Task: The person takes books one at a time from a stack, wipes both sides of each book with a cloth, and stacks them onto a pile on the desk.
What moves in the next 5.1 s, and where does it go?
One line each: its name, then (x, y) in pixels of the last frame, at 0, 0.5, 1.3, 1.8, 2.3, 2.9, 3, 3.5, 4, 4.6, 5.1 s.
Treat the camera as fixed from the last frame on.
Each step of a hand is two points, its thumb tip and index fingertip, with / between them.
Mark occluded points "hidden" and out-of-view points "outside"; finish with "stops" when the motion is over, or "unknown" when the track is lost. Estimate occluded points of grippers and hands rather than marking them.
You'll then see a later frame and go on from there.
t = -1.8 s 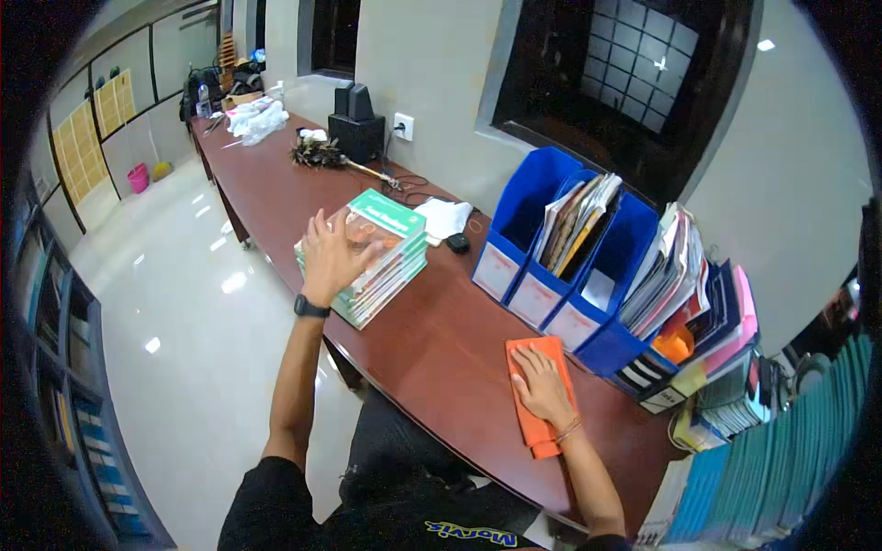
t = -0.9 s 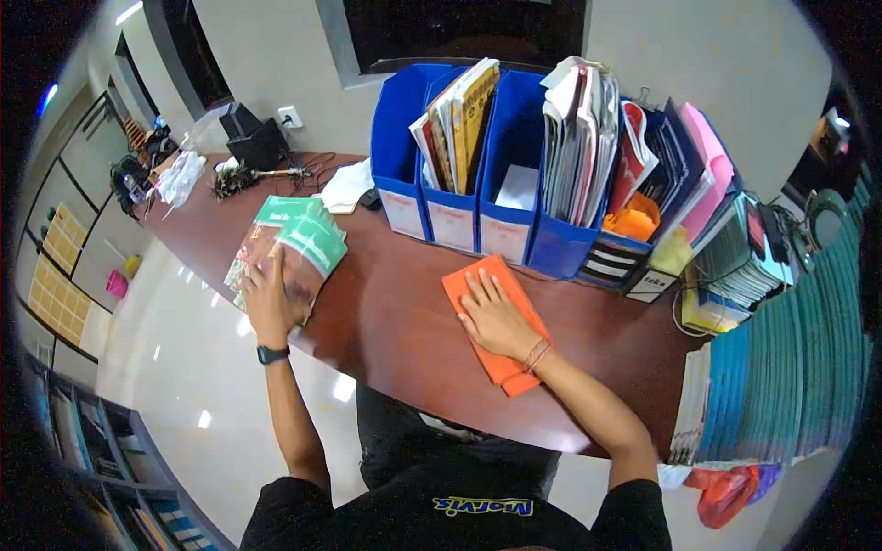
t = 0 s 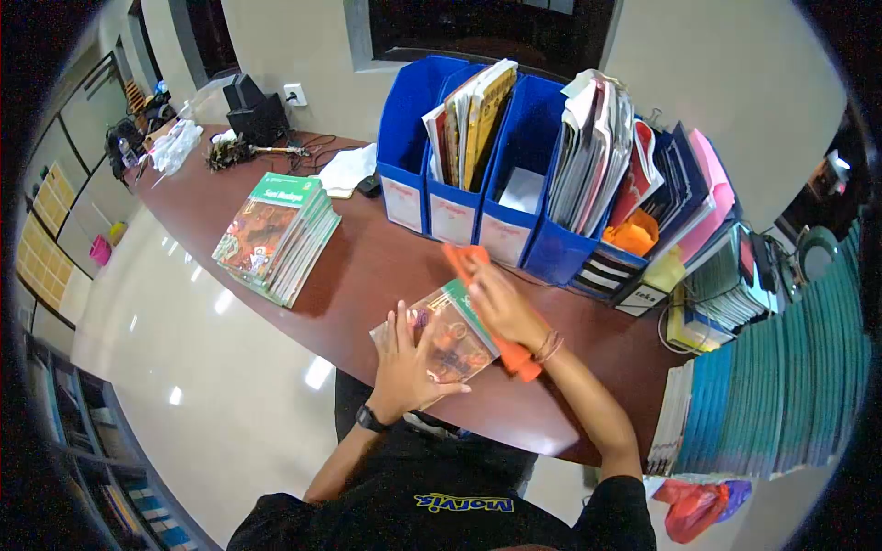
orange cloth: (491, 311) (464, 343) (505, 310) (505, 311) (477, 327) (461, 340) (488, 312) (490, 308) (490, 312) (449, 371) (444, 375)
green Seni Budaya book: (441, 335) (454, 333) (380, 331) (381, 330) (441, 340) (463, 330) (454, 338) (457, 331) (460, 333) (465, 325) (465, 325)
left hand: (467, 391)/(432, 313) (434, 407)/(398, 327) (357, 395)/(355, 360) (353, 389)/(368, 370) (436, 407)/(425, 364) (453, 411)/(402, 336) (452, 410)/(401, 337) (454, 411)/(388, 340) (452, 413)/(389, 343) (335, 382)/(292, 373) (365, 384)/(354, 370)
right hand: (474, 289)/(467, 281) (421, 362)/(411, 324) (467, 310)/(463, 282) (470, 304)/(473, 287) (444, 316)/(439, 298) (436, 352)/(422, 317) (461, 319)/(452, 285) (463, 309)/(458, 273) (462, 312)/(461, 275) (422, 376)/(412, 339) (417, 387)/(401, 353)

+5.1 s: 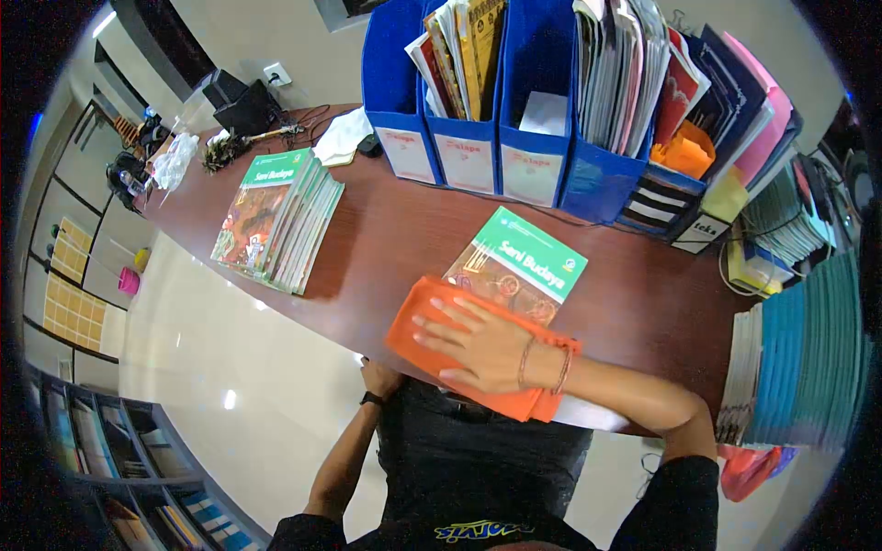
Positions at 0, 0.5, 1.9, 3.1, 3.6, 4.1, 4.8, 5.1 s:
orange cloth: (481, 349) (485, 329) (477, 348) (540, 263) (534, 268) (536, 260) (491, 307) (484, 319)
right hand: (450, 367)/(426, 329) (450, 356)/(425, 316) (441, 375)/(417, 333) (502, 269)/(489, 253) (497, 276)/(483, 255) (497, 263)/(484, 244) (457, 317)/(440, 301) (449, 335)/(429, 311)

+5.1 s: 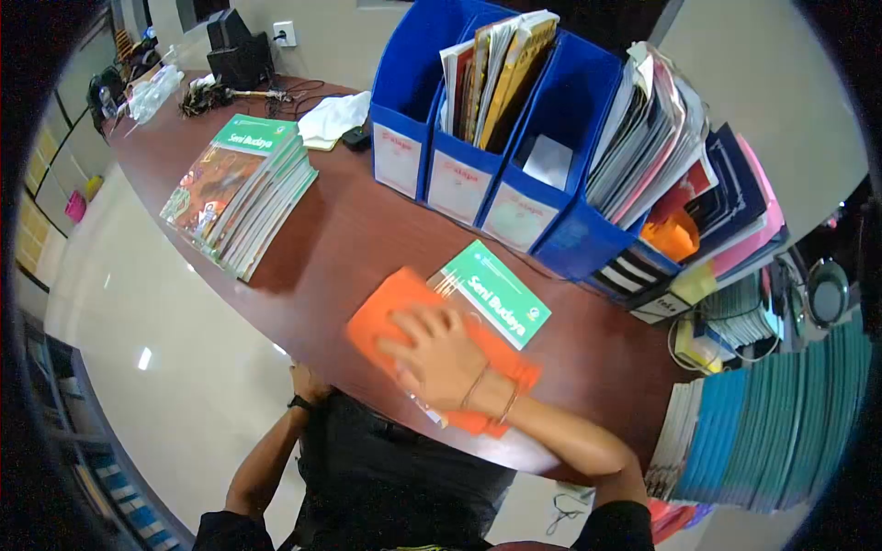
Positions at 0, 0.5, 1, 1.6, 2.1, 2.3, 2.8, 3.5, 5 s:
orange cloth: (441, 353) (434, 365) (437, 362) (495, 304) (492, 311) (440, 366) (466, 336) (498, 299) (504, 303)
right hand: (402, 363)/(386, 334) (393, 372)/(376, 346) (392, 376)/(382, 344) (442, 312)/(436, 282) (439, 317)/(436, 288) (389, 384)/(375, 356) (442, 338)/(428, 322) (477, 290)/(468, 265) (456, 316)/(446, 275)

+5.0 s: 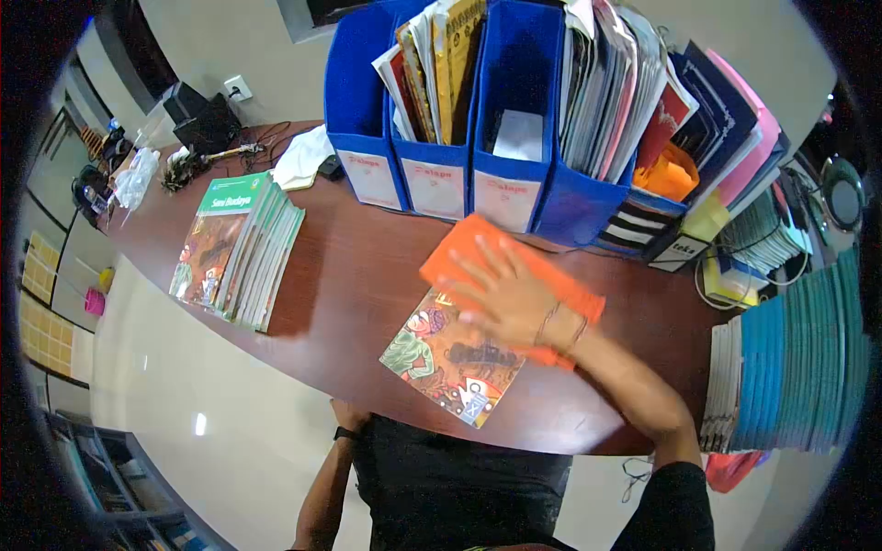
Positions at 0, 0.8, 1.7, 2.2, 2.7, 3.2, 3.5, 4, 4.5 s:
orange cloth: (511, 291) (500, 300) (496, 309) (511, 297) (464, 401) (463, 403) (463, 401) (501, 328) (517, 328)
green Seni Budaya book: (469, 335) (469, 335) (469, 335) (469, 335) (469, 335) (478, 319) (389, 304) (404, 375) (419, 399)
left hand: (368, 389)/(358, 379) (370, 393)/(359, 383) (365, 393)/(352, 383) (335, 422)/(318, 407) (354, 372)/(340, 339) (441, 291)/(429, 285) (349, 298)/(350, 292) (365, 360)/(368, 358) (375, 385)/(379, 381)
right hand: (465, 316)/(446, 277) (452, 328)/(431, 297) (448, 339)/(427, 298) (456, 337)/(434, 295) (423, 449)/(392, 410) (423, 434)/(388, 409) (431, 437)/(392, 420) (446, 334)/(434, 291) (461, 319)/(450, 300)

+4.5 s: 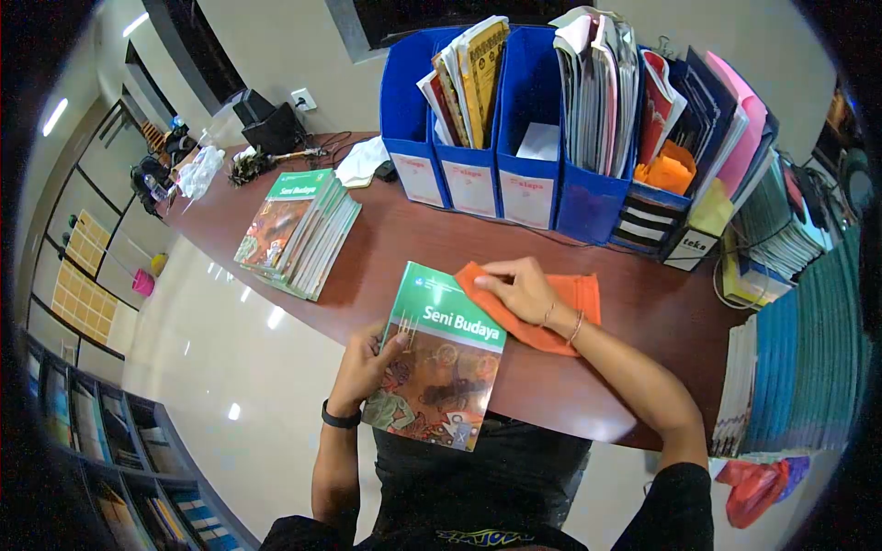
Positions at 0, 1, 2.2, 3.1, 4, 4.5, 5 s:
orange cloth: (532, 307) (512, 334) (497, 345) (487, 347) (491, 348) (488, 353) (530, 257)
green Seni Budaya book: (437, 355) (420, 368) (438, 368) (392, 323) (416, 286) (419, 285) (374, 318)
left hand: (402, 340)/(406, 339) (375, 361)/(379, 361) (384, 354)/(387, 350) (365, 353)/(372, 347) (437, 341)/(416, 314) (429, 341)/(411, 314) (377, 365)/(360, 337)
right hand: (482, 293)/(476, 279) (469, 322)/(483, 322) (488, 283)/(472, 286) (489, 290)/(477, 288) (505, 288)/(494, 283) (493, 300)/(487, 289) (550, 208)/(534, 203)

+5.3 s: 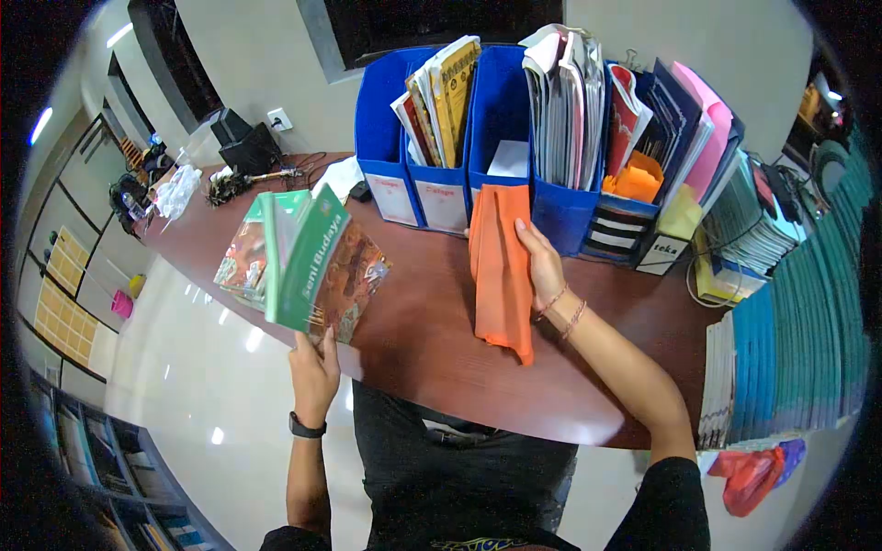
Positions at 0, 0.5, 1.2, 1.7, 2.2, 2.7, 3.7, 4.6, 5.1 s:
orange cloth: (502, 271) (517, 246) (458, 318) (478, 316) (502, 317) (494, 307) (500, 302) (492, 317) (487, 323)
green Seni Budaya book: (325, 264) (426, 317) (442, 328) (487, 344) (485, 344) (474, 340) (480, 341) stops
left hand: (330, 342)/(317, 326) (368, 347)/(377, 329) (396, 347)/(366, 278) (468, 415)/(418, 349) (439, 415)/(418, 318) (475, 421)/(409, 346) (489, 425)/(404, 362) (493, 423)/(403, 364) (491, 423)/(399, 369)
right hand: (519, 222)/(503, 216) (541, 201)/(522, 196) (448, 337)/(424, 306) (446, 335)/(442, 299) (460, 318)/(456, 286) (461, 326)/(447, 295) (467, 315)/(456, 283) (456, 328)/(445, 298) (454, 343)/(447, 302)

